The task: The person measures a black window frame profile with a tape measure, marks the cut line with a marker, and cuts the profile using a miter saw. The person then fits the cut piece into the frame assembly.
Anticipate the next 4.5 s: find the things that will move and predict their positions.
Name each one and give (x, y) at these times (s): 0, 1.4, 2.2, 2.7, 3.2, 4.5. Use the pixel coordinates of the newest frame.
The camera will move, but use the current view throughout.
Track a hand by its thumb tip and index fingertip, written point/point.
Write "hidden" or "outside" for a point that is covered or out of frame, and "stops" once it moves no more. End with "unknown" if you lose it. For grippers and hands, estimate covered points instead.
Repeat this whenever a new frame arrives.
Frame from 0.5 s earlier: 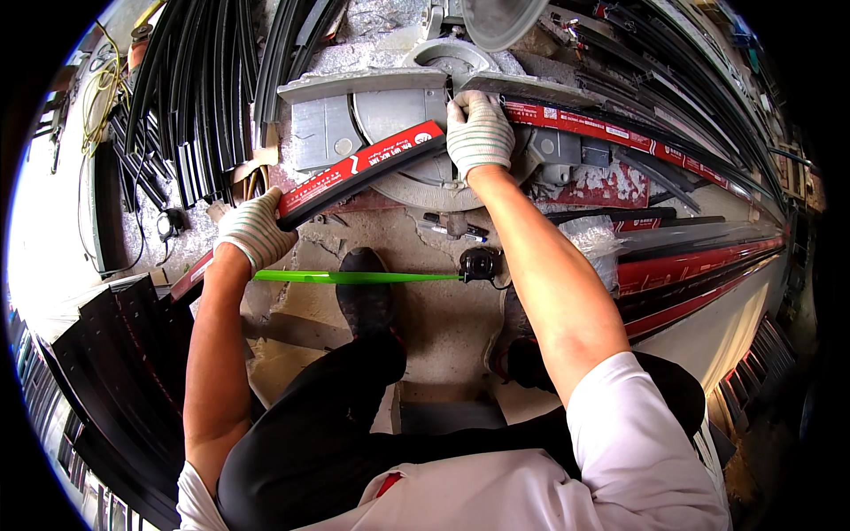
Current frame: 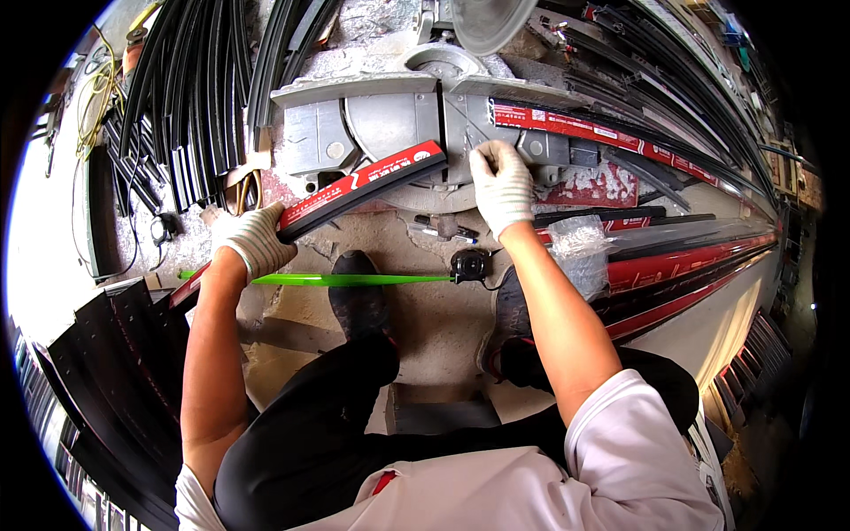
short black profile with red film: (325, 202) (327, 305) (123, 528) outside (138, 519) (98, 472)
black window frame assembly: (100, 385) (100, 385) (100, 385) (100, 385) (100, 385) (195, 494)
left hand: (284, 246)/(277, 229) (314, 306)/(310, 274) (122, 520)/(105, 512) outside (139, 503)/(115, 501) (94, 465)/(93, 445)
right hand: (471, 154)/(477, 154) (555, 342)/(568, 305) (414, 377)/(377, 377) (346, 412)/(305, 414) (159, 513)/(107, 499) (111, 484)/(78, 456)

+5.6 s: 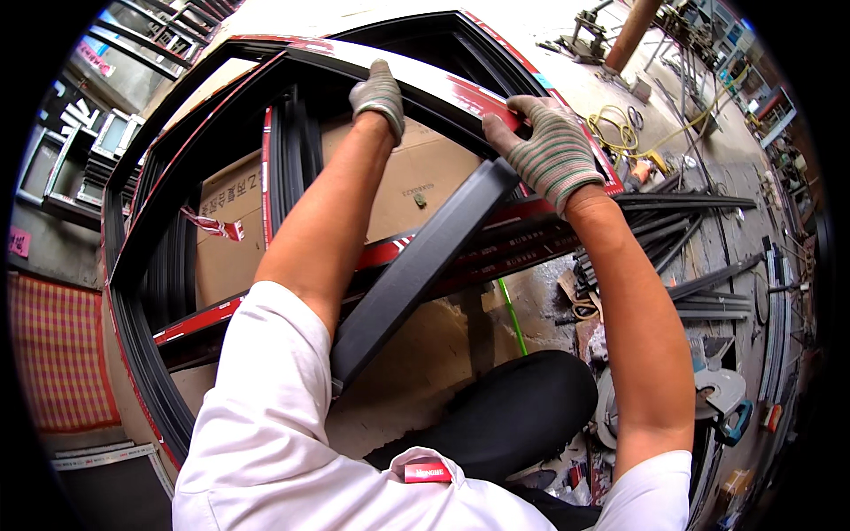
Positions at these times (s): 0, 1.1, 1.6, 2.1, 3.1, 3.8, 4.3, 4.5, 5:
short black profile with red film: (422, 84) (422, 72) (420, 78) (408, 68) (555, 52) (551, 53) (549, 44) (546, 43) (542, 42)
black window frame assembly: (312, 206) (327, 206) (321, 206) (313, 205) (341, 209) (339, 208) (322, 207) stops
left hand: (379, 59)/(386, 78) (375, 71)/(396, 83) (369, 74)/(391, 75) (371, 74)/(399, 79) (396, 60)/(399, 76) (394, 62)/(399, 78) (401, 65)/(407, 80) stops
right hand: (488, 122)/(515, 104) (483, 100)/(512, 101) (474, 119)/(505, 106) (473, 108)/(502, 105) (559, 61)/(531, 82) (557, 63)/(529, 83) stops

